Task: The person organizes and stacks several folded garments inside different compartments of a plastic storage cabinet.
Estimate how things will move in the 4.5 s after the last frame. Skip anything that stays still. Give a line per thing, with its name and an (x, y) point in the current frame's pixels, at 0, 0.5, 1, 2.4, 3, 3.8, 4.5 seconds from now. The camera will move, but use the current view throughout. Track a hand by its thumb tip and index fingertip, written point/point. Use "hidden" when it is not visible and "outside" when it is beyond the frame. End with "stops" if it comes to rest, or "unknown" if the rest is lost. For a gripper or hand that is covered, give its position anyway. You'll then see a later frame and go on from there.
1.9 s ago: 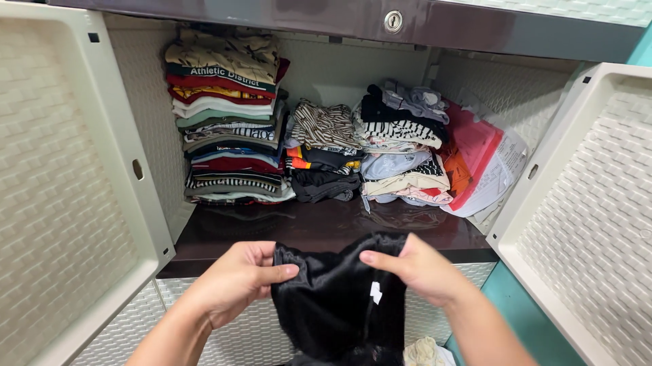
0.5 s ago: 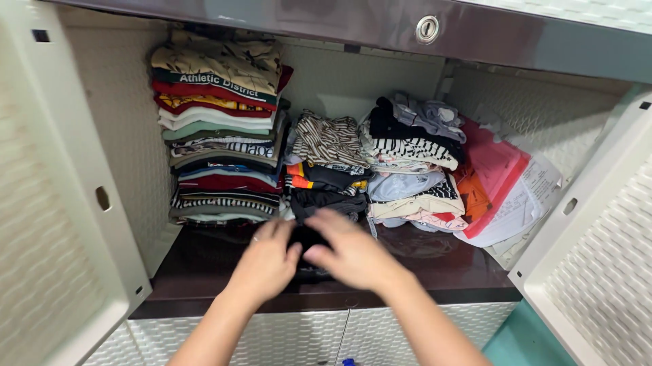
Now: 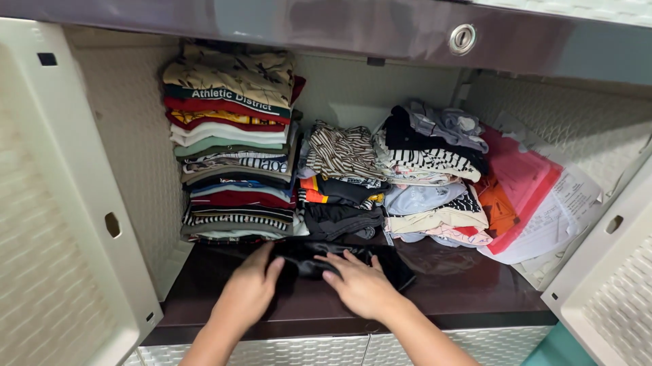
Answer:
black satin top: (331, 259) (406, 258) (352, 152) (359, 153) stops
left hand: (278, 266)/(273, 247) (310, 256)/(309, 236) (309, 255)/(311, 235) (311, 254)/(307, 217) outside outside outside
right hand: (327, 278)/(324, 258) (451, 235)/(430, 220) (326, 104)/(355, 97) (391, 257)/(385, 229) outside outside outside

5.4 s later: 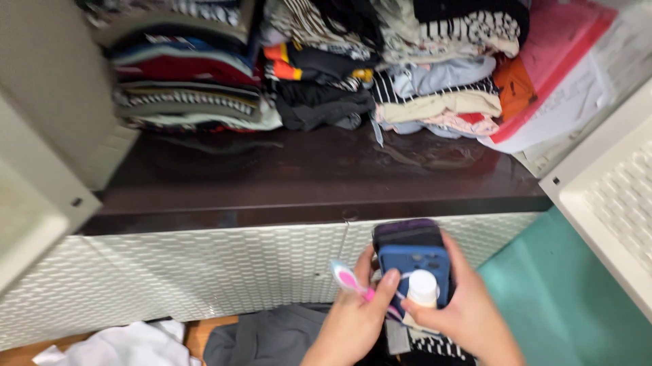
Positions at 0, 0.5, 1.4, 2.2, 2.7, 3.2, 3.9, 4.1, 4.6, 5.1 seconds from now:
stack of phones with a cream tube on top: (413, 274) (195, 139) (184, 140) (175, 132) stops
pink toothbrush: (365, 292) (171, 140) (148, 45) (65, 108) stops
white card in a clear sleeve: (397, 339) (397, 339) (397, 339) (397, 339) (397, 339) (397, 339) (403, 341) (398, 323) (284, 221) (68, 178)
left hand: (391, 275)/(368, 246) (142, 108)/(190, 125) (142, 171)/(118, 150) (134, 179)/(90, 139) (169, 212)/(154, 168) (200, 232)/(192, 194) outside/(368, 358) outside/(353, 347) (189, 255)/(190, 227) (45, 268)/(41, 237)
right hand: (404, 303)/(424, 231) (155, 125)/(163, 98) (149, 91)/(149, 76) (139, 136)/(133, 87) (272, 169)/(262, 140) (290, 202)/(281, 177) (408, 359)/(417, 358) (414, 338)/(414, 336) (341, 243)/(341, 238) (130, 187)/(137, 179)

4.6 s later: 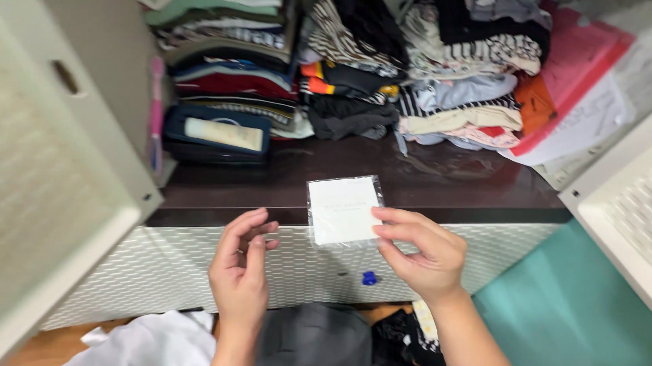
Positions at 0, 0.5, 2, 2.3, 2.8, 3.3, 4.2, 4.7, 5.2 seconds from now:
dark gray garment: (314, 338) (314, 338) (314, 338) (314, 338) (314, 338) (314, 338) (314, 338) (314, 338) (312, 354)
white card in a clear sleeve: (344, 210) (198, 172) hidden hidden (210, 180) stops
stack of folded yellow-print, striped and black garments: (426, 327) (426, 327) (461, 330) (479, 324) (422, 117) (515, 104) (534, 130) (526, 151) (526, 151)
left hand: (261, 236)/(263, 214) (161, 237)/(160, 214) (447, 329)/(451, 311) (455, 324)/(471, 297) (430, 117)/(404, 30) (526, 104)/(513, 35) (456, 146)/(460, 133) (384, 212)/(393, 202) outside/(300, 333)
right hand: (380, 233)/(382, 227) (217, 182)/(222, 177) (454, 350)/(460, 347) (497, 360)/(487, 339) (453, 139)/(423, 128) (540, 114)/(515, 108) (511, 180)/(542, 134) (519, 257)/(542, 245) (338, 364)/(344, 350)

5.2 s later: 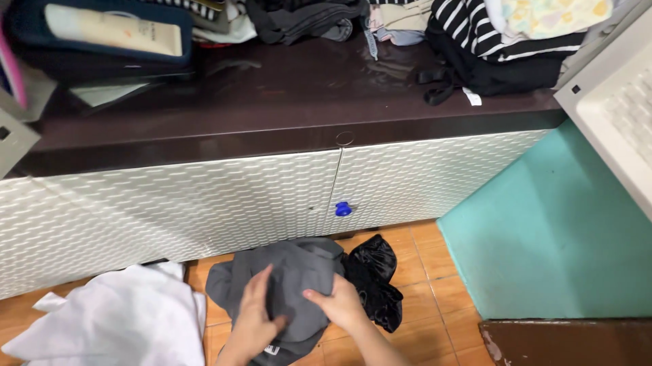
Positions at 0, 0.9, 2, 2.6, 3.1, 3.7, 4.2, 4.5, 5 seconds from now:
dark gray garment: (280, 290) (156, 328) stops
black lace-trimmed satin shorts: (374, 280) (324, 254) (342, 113) (261, 137) hidden (260, 157) (379, 160) outside (303, 100)
left hand: (269, 309)/(262, 273) (322, 245)/(317, 217) unknown
right hand: (307, 295)/(314, 281) (385, 219)/(367, 193) outside outside unknown

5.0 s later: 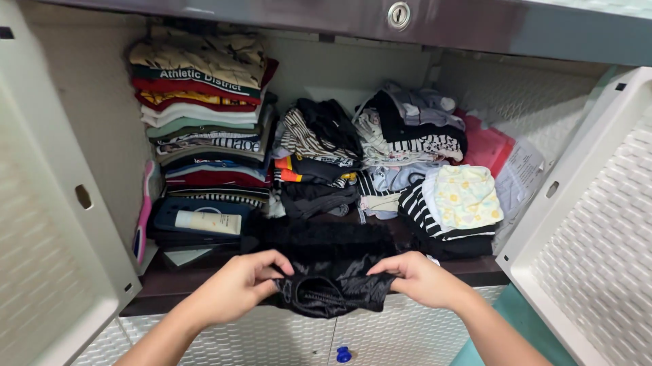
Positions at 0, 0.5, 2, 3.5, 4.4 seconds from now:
black lace-trimmed satin shorts: (326, 266) (322, 242) (323, 152) hidden hidden
left hand: (276, 287)/(285, 276) (291, 260)/(299, 252) (193, 363)/outside unknown
right hand: (385, 287)/(368, 278) (357, 289)/(337, 282) outside unknown

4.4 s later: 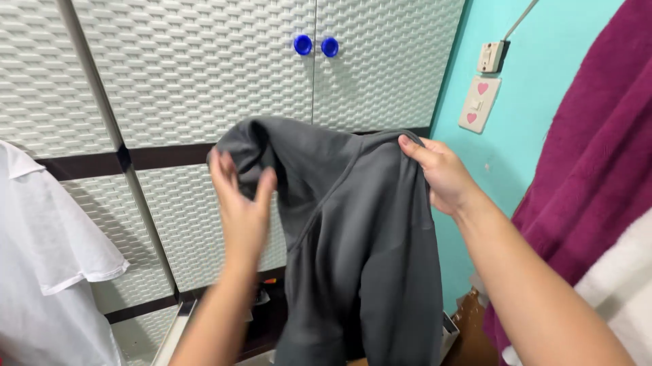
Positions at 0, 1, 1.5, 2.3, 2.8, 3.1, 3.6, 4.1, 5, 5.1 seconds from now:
dark gray garment: (351, 239) (387, 239) (386, 233) (347, 236) (362, 237) (359, 233) (350, 201) (339, 296) (305, 305) (297, 315)
left hand: (269, 178)/(216, 156) (324, 162)/(313, 175) (363, 190)/(367, 178) (334, 204)/(341, 211) (322, 250)/(322, 229) (345, 214)/(341, 194) (342, 252)/(348, 228) (314, 256)/(321, 267) (310, 288)/(305, 267) (309, 294)/(312, 272)
right hand: (404, 138)/(385, 147) (469, 162)/(447, 170) (401, 175)/(374, 179) (374, 163)/(367, 136) (370, 198)/(362, 192) (371, 206)/(354, 196) (351, 153)/(344, 159) (366, 289)/(356, 272) (376, 283)/(355, 253) (336, 312)/(314, 264)

